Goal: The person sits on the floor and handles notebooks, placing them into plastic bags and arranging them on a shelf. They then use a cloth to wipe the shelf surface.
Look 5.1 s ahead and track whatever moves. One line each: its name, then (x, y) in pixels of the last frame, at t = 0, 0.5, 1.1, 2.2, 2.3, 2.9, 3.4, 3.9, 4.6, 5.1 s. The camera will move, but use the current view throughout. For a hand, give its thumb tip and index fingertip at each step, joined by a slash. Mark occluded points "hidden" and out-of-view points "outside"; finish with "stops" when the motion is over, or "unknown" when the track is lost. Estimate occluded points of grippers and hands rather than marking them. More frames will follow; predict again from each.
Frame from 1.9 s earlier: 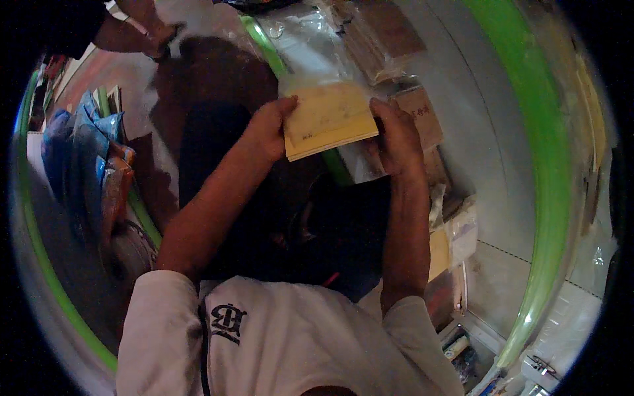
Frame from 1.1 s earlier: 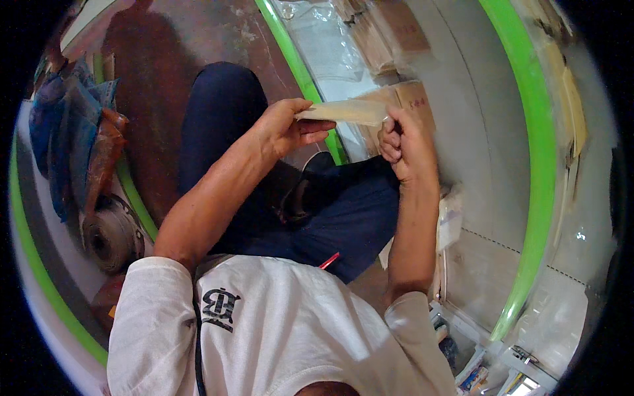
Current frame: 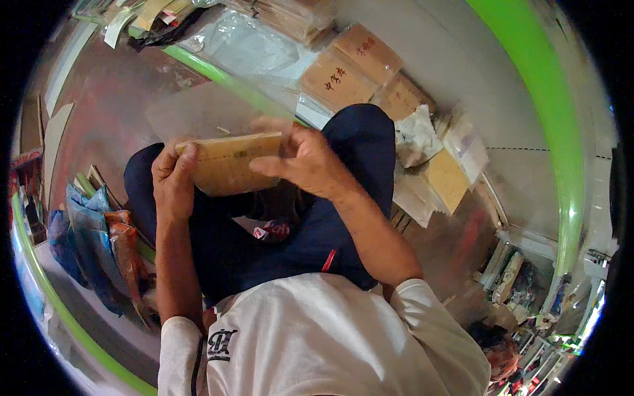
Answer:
yellow notebooks in clear plastic sleeve: (233, 163) (234, 154) (204, 134) (224, 85) (233, 79) (225, 99) outside outside outside outside
left hand: (190, 146)/(197, 144) (191, 127)/(197, 120) (161, 96)/(169, 87) (212, 67)/(221, 65) (217, 68)/(226, 65) (218, 86)/(230, 77) (213, 65)/(220, 68) (215, 67)/(222, 72) (208, 68)/(214, 71) (208, 71)/(215, 76)
right hand: (259, 157)/(258, 127) (251, 152)/(242, 125) (216, 113)/(213, 107) (246, 62)/(239, 60) (262, 51)/(253, 49) (244, 100)/(238, 98) outside outside (279, 50)/(297, 45) (283, 57)/(287, 55)

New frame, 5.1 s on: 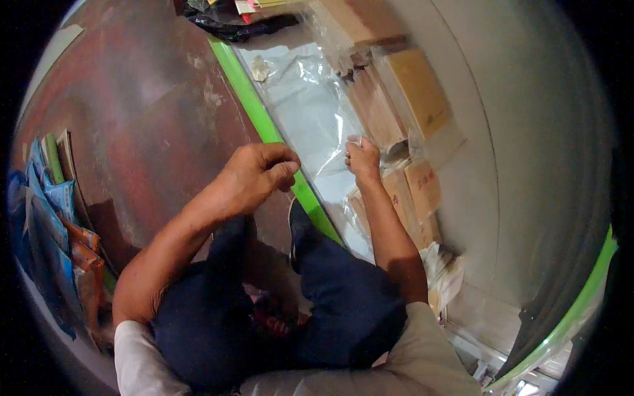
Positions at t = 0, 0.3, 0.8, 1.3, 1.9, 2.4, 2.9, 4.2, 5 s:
clear plastic bag: (309, 114) (306, 132) (275, 184) (275, 137) (281, 104) (279, 150) (226, 109) (211, 102) (216, 111)
left hand: (294, 167)/(294, 168) (275, 154)/(267, 157) (233, 141)/(234, 144) (172, 109)/(176, 97) (104, 85)/(125, 66) (143, 85)/(142, 81) (135, 89)/(129, 96) (124, 94)/(129, 94) (126, 96)/(129, 101)
right hand: (348, 144)/(350, 142) (351, 179)/(343, 172) (340, 223)/(332, 219) (409, 204)/(398, 192) (416, 216)/(406, 200) (399, 244)/(394, 237) (419, 313)/(420, 313) (452, 292)/(451, 291) (438, 303)/(438, 302)

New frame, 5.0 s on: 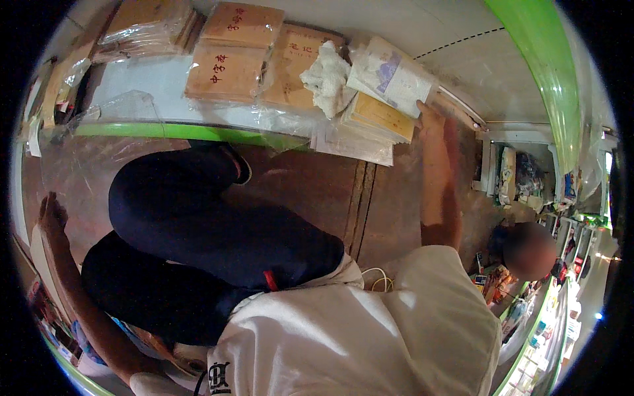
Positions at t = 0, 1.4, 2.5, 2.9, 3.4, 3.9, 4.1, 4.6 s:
clear plastic bag: (104, 148) (107, 144) (109, 147) (108, 142) (106, 131) (103, 135) (98, 162) (133, 163)
white notebook with purple mountain cover: (390, 76) (384, 86) (387, 95) (391, 112) (399, 104) (267, 71) (226, 93) (245, 131)
pale green notebook: hidden hidden hidden (377, 72) (352, 42) (210, 2) (139, 40) (168, 168)
left hand: (50, 194)/(54, 194) (51, 193)/(54, 193) (53, 195)/(56, 192) (50, 190)/(52, 190) (50, 184)/(53, 183) (56, 186)/(57, 164) (66, 195)/(67, 173) (104, 201)/(139, 181)
right hand: (421, 101)/(423, 101) (430, 75)/(427, 74) (409, 112)/(410, 110) (412, 135)/(415, 127) (431, 131)/(432, 116) (369, 78)/(360, 47) (342, 64)/(322, 31) (299, 30)/(266, 22)

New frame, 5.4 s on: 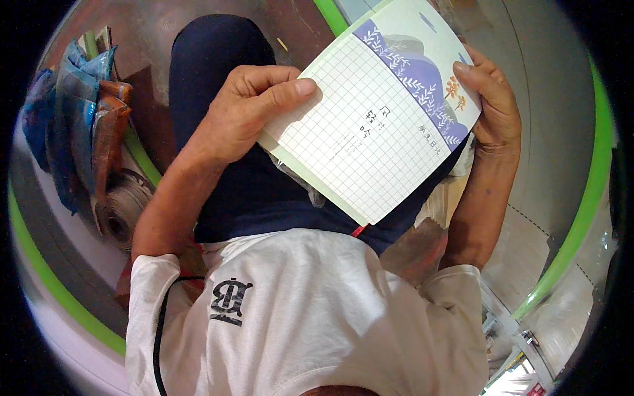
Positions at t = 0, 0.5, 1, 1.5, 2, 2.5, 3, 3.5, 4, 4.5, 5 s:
clear plastic bag: (302, 186) (305, 187) (303, 183) (308, 186) (323, 179) (328, 185) (329, 189) (335, 211) (335, 213) (336, 181) (351, 142)
white notebook with purple mountain cover: (374, 111) (375, 111) (372, 110) (370, 107) (374, 86) (392, 95) (378, 89) (361, 105) (364, 106) (409, 94) (508, 123)
pale green notebook: (309, 181) (301, 175) (308, 177) (310, 177) (323, 167) (353, 184) (358, 190) (346, 203) (347, 207) (373, 179) (481, 130)
left hand: (312, 86)/(321, 103) (312, 86)/(323, 101) (312, 85)/(324, 98) (308, 82)/(325, 100) (299, 71)/(322, 85) (317, 90)/(344, 102) (322, 101)/(357, 110) (325, 112)/(357, 113) (321, 115)/(357, 113) (345, 108)/(357, 116) (359, 92)/(360, 119)
right hand: (460, 67)/(437, 46) (460, 69)/(437, 48) (456, 66)/(435, 45) (447, 61)/(426, 42) (491, 75)/(463, 53) (479, 85)/(449, 53) (457, 73)/(425, 50) (434, 80)/(405, 54) (443, 84)/(407, 60) (464, 98)/(448, 77) (488, 126)/(459, 88)

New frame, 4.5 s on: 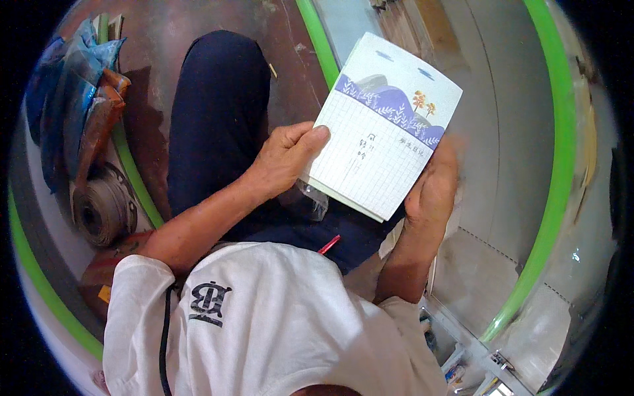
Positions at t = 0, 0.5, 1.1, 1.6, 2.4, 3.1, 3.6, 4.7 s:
clear plastic bag: (310, 201) (328, 164) (332, 162) (329, 172) (283, 136) hidden hidden (333, 119)
white notebook with purple mountain cover: (384, 127) (473, 155) (414, 155) (391, 151) (400, 131) (435, 138) (352, 131) (468, 103)
pale green notebook: (345, 201) (448, 161) (398, 147) (361, 154) (326, 131) (343, 130) (305, 129) (427, 168)
left hand: (326, 135)/(335, 144) (342, 120)/(339, 145) (354, 115)/(360, 122) (364, 119)/(368, 138) (294, 82)/(307, 97) (290, 77)/(308, 90) (321, 93)/(322, 110) (324, 135)/(336, 129)
right hand: (433, 132)/(421, 113) (454, 157)/(430, 124) (441, 151)/(427, 130) (414, 145)/(388, 130) (436, 140)/(431, 130) (465, 140)/(445, 121) (394, 124)/(376, 114) (413, 136)/(388, 126)

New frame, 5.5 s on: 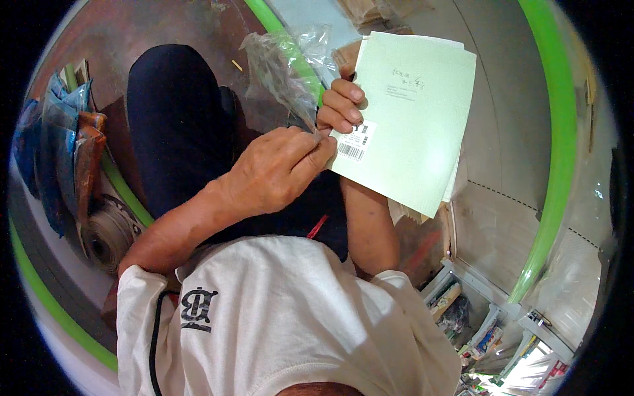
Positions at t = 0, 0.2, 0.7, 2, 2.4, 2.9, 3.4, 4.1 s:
clear plastic bag: (287, 74) (292, 75) (280, 150) (100, 164) (144, 149) (119, 158) stops
white notebook with purple mountain cover: (441, 41) (454, 50) (353, 57) (330, 43) (132, 105) (96, 123) (138, 108) (175, 106)
pale green notebook: (406, 121) (412, 126) (278, 21) (263, 117) (135, 95) (103, 112) (147, 89) hidden
left hand: (314, 165)/(328, 145) (311, 168)/(333, 148) (261, 106)/(272, 100) (88, 184)/(78, 145) (104, 181)/(89, 135) (96, 162)/(72, 132) (96, 133)/(90, 122) (76, 134)/(85, 111)
right hand: (385, 86)/(350, 70) (399, 88)/(364, 70) (407, 70)/(385, 49) (385, 55)/(380, 34) (189, 104)/(163, 82) (167, 110)/(136, 93) (234, 89)/(228, 26) (259, 84)/(243, 57)

